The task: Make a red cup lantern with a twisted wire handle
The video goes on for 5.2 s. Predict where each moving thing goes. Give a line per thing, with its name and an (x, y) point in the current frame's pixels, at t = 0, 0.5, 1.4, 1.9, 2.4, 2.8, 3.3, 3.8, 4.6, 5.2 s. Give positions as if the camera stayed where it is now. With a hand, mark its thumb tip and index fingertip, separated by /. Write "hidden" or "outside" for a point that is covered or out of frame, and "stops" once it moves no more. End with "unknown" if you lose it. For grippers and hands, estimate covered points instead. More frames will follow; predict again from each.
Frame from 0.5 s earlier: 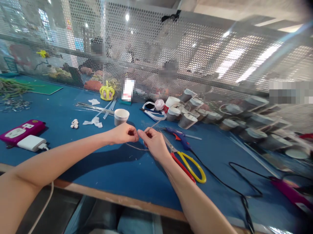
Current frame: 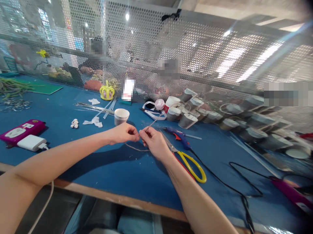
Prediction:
thin wrapped wire: (147, 129) (147, 130) (148, 129) (148, 127) (147, 125) (148, 126) (147, 126) (137, 117) (130, 110) (130, 112)
left hand: (142, 139)/(136, 140) (140, 138)/(135, 139) (142, 138)/(136, 140) (143, 137)/(137, 139) (145, 137)/(138, 139) (143, 138)/(139, 140) (143, 138)/(137, 141) (142, 126)/(137, 131) (140, 120)/(136, 126) (140, 121)/(136, 128)
right hand: (139, 130)/(142, 136) (139, 131)/(141, 137) (140, 129)/(145, 137) (140, 130)/(144, 136) (140, 130)/(141, 134) (140, 129)/(145, 137) (138, 130)/(145, 137) (139, 131)/(141, 135) (181, 107)/(181, 109) (179, 136)/(179, 135)

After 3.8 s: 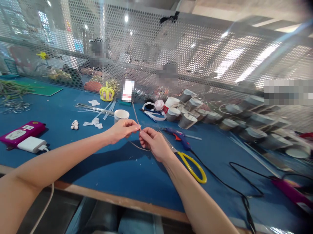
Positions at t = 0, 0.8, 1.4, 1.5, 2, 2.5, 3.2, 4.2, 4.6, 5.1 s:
thin wrapped wire: (137, 118) (129, 111) stops
blue hot glue gun: (179, 136) (179, 136) (179, 134) (179, 134) (181, 124) (168, 138) (166, 139) stops
left hand: (142, 126)/(137, 132) (139, 121)/(136, 127) stops
right hand: (139, 132)/(141, 136) (180, 108)/(180, 110) (179, 137)/(179, 135) (179, 136)/(180, 135) (170, 133)/(168, 135) (157, 144)/(165, 155) (160, 151)/(156, 152) (162, 153)/(154, 152) (163, 154)/(154, 151) (170, 155)/(154, 151)

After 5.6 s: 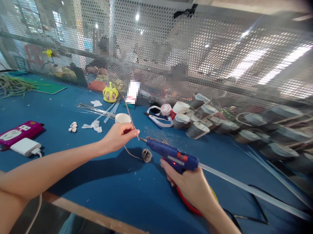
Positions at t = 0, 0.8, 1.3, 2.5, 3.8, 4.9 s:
thin wrapped wire: (131, 119) (131, 118) (130, 117) (146, 144) (156, 159) (158, 148)
blue hot glue gun: (173, 155) (170, 155) (178, 149) (186, 154) stops
left hand: (139, 131)/(134, 139) (139, 131)/(134, 138) (139, 130)/(135, 138) (151, 162)/(141, 167) (149, 177)/(141, 179) (147, 162)/(140, 162)
right hand: (163, 167)/(158, 167) (163, 166)/(158, 166) (166, 156)/(166, 157) (147, 150)/(141, 142) (148, 169)/(148, 169) (145, 153)/(147, 158)

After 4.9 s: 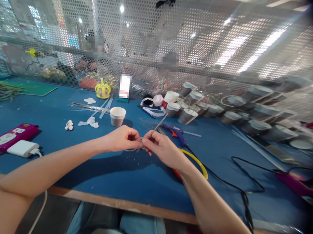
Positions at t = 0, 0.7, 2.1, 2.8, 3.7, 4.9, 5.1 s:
thin wrapped wire: (153, 133) (155, 131) (158, 130) (156, 129) (159, 130) (157, 129) (160, 127)
left hand: (144, 146)/(138, 147) (140, 142)/(141, 143) (141, 142)/(142, 142) (143, 144)/(138, 147) (140, 140)/(142, 141) (143, 142)/(140, 144) (143, 140)/(143, 142)

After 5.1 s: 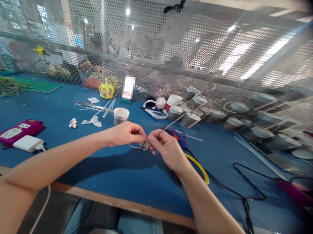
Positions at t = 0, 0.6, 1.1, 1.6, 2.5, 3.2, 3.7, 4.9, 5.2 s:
thin wrapped wire: (164, 129) (163, 130) (164, 130) (165, 130) (162, 130) (161, 130) (163, 130) (150, 142) (145, 134)
left hand: (147, 141)/(146, 143) (147, 144)/(142, 146) (148, 142)/(146, 145) (144, 141)/(145, 139) (145, 143)/(144, 144) (144, 143)/(142, 146) (145, 140)/(146, 142) (150, 141)/(149, 144) (147, 127)/(145, 128)
right hand: (147, 135)/(150, 139) (145, 135)/(150, 142) (147, 136)/(150, 140) (147, 134)/(151, 140) (145, 137)/(147, 139) (145, 134)/(149, 141) (149, 132)/(150, 138) (146, 136)/(147, 146) (141, 139)/(138, 133)

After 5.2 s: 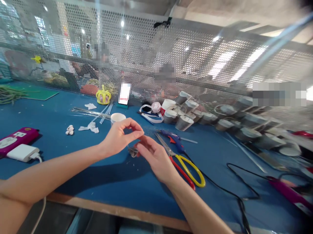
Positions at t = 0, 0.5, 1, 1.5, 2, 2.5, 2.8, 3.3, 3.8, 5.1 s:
thin wrapped wire: (141, 138) (141, 138) (141, 135) (137, 134) (142, 140) (141, 141) (140, 141) (140, 141) (143, 142) (129, 126)
small roll of grey-brown ribbon: (134, 151) (134, 151) (134, 151) (137, 157) (143, 134) stops
left hand: (142, 132)/(141, 132) (141, 132)/(138, 132) (142, 130)/(135, 129) (137, 117)/(131, 118) (144, 141)/(139, 141) (142, 140)/(139, 141) (141, 140)/(138, 142) (140, 144)/(140, 143) (141, 136)/(141, 137) (136, 126)/(135, 127)
right hand: (137, 144)/(134, 137) (140, 141)/(137, 143) (143, 140)/(138, 142) (137, 156)/(136, 159) (142, 139)/(139, 139) (141, 140)/(141, 145) (140, 140)/(141, 146) (141, 141)/(142, 147) (144, 138)/(140, 140) (170, 156)/(168, 152)

